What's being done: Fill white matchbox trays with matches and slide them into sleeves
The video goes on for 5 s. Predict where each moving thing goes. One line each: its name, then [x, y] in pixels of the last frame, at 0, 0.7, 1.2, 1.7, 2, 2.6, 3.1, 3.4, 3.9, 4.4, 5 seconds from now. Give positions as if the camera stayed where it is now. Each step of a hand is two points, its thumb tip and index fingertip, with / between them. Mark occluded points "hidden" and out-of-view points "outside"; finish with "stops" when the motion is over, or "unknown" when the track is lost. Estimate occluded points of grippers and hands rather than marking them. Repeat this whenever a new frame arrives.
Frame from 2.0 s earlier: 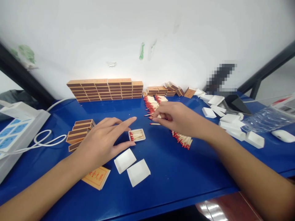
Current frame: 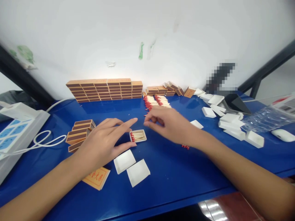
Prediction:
small bunch of red-tipped matches: hidden [156, 119] [155, 120] [154, 120] [151, 124] [152, 125] [151, 125] [150, 126] [139, 134] hidden hidden
right hand: [148, 123]/[148, 125] [159, 119]/[159, 120] [159, 118]/[158, 120] [158, 119]/[159, 121] [154, 122]/[156, 124] [158, 123]/[160, 125] [156, 124]/[159, 127] [155, 125]/[156, 127] [143, 131]/[144, 133] [158, 121]/[158, 123] [163, 120]/[164, 123]

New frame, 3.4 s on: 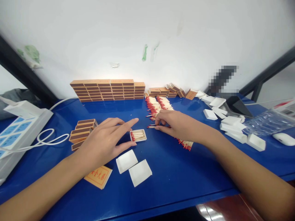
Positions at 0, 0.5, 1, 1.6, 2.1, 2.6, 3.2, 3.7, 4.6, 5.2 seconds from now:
small bunch of red-tipped matches: [152, 127] [141, 134] hidden hidden hidden hidden hidden hidden hidden hidden
red-tipped match: hidden hidden [154, 124] [160, 123] [141, 135] hidden hidden hidden hidden hidden
red-tipped match: hidden hidden hidden hidden hidden [156, 120] [157, 121] [157, 120] [141, 135] hidden
right hand: [157, 126]/[158, 128] [145, 132]/[146, 133] [159, 122]/[160, 125] [165, 121]/[166, 124] [145, 133]/[146, 135] [160, 119]/[159, 121] [163, 119]/[161, 121] [162, 119]/[161, 121] [147, 127]/[146, 130] [164, 118]/[163, 120]

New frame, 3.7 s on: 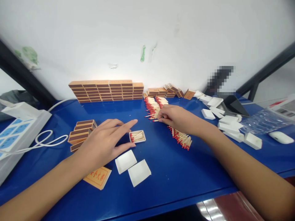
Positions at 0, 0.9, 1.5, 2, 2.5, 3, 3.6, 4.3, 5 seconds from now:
red-tipped match: [156, 120] [140, 135] hidden hidden hidden hidden hidden hidden hidden
red-tipped match: hidden hidden [159, 120] [157, 123] [150, 124] [139, 137] hidden hidden hidden
red-tipped match: hidden hidden [161, 125] [161, 125] hidden hidden [159, 126] [157, 123] [141, 136]
right hand: [161, 119]/[160, 121] [146, 127]/[145, 130] [163, 118]/[162, 120] [161, 120]/[158, 122] [156, 123]/[156, 126] [146, 137]/[145, 139] [165, 124]/[165, 127] [162, 122]/[164, 125] [148, 134]/[147, 136]

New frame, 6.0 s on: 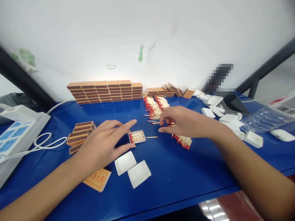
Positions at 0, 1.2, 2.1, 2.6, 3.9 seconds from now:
right hand: [158, 129]/[161, 127] [144, 136]/[144, 138] [144, 135]/[143, 137] [143, 138]/[138, 141] [143, 134]/[142, 133]

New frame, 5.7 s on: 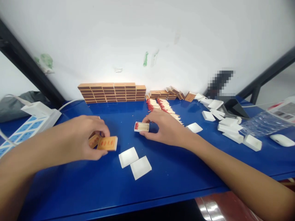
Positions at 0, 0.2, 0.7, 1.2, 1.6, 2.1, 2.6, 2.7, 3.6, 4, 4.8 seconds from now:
white tray filled with matches: [142, 127] [142, 126] [143, 128] [142, 129] [140, 127] [142, 137] hidden hidden hidden hidden hidden
orange matchbox sleeve: [107, 144] [118, 131] [128, 131] [132, 130] [133, 127] [137, 136] [119, 122] [119, 122] [122, 118] stops
white matchbox tray: [194, 128] [194, 128] [194, 128] [194, 128] [194, 128] [194, 128] [194, 128] [194, 128] [151, 128] [142, 132] [141, 130]
red-tipped match: hidden hidden hidden hidden [154, 140] [154, 140] [154, 140] [154, 140] [154, 140] [154, 140] [151, 115]
left hand: [107, 145]/[109, 137] [117, 137]/[118, 128] [127, 138]/[127, 126] [132, 138]/[132, 125] [134, 136]/[132, 121] [137, 144]/[140, 128] [121, 125]/[120, 115] [121, 125]/[120, 117] [131, 134]/[133, 123] [133, 137]/[136, 127] [135, 141]/[138, 134]
right hand: [142, 133]/[144, 127] [144, 132]/[144, 126] [144, 135]/[143, 126] [142, 137]/[139, 126] [143, 128]/[139, 121] [140, 136]/[139, 129] [172, 111]/[174, 113] [182, 117]/[184, 115] [153, 123]/[152, 126] [152, 130]/[155, 130] [157, 117]/[152, 117]

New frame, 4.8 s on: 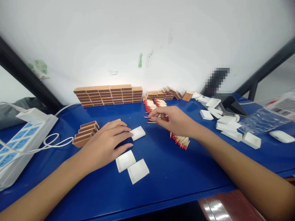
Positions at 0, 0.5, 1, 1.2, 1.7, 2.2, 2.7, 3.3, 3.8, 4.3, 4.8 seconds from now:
red-tipped match: [152, 123] [152, 122] [149, 120] [150, 120] [152, 123] [140, 132] [138, 141] stops
red-tipped match: hidden hidden hidden hidden hidden hidden hidden [155, 121] [154, 122] [155, 122] [143, 130]
left hand: [132, 145]/[135, 136] [132, 144]/[133, 136] [134, 145]/[135, 137] [134, 145]/[135, 138] [135, 145]/[133, 136] [132, 142]/[131, 137] [132, 140]/[134, 131] [129, 140]/[132, 129] [129, 141]/[133, 128] [129, 141]/[133, 128] [130, 140]/[134, 126]
right hand: [153, 119]/[149, 119] [154, 121]/[156, 124] [150, 121]/[155, 124] [156, 121]/[158, 124] [154, 123]/[157, 125] [144, 130]/[146, 131] [145, 133]/[145, 135] [159, 121]/[156, 123] [157, 121]/[157, 123] [158, 121]/[157, 123] [146, 129]/[148, 130]

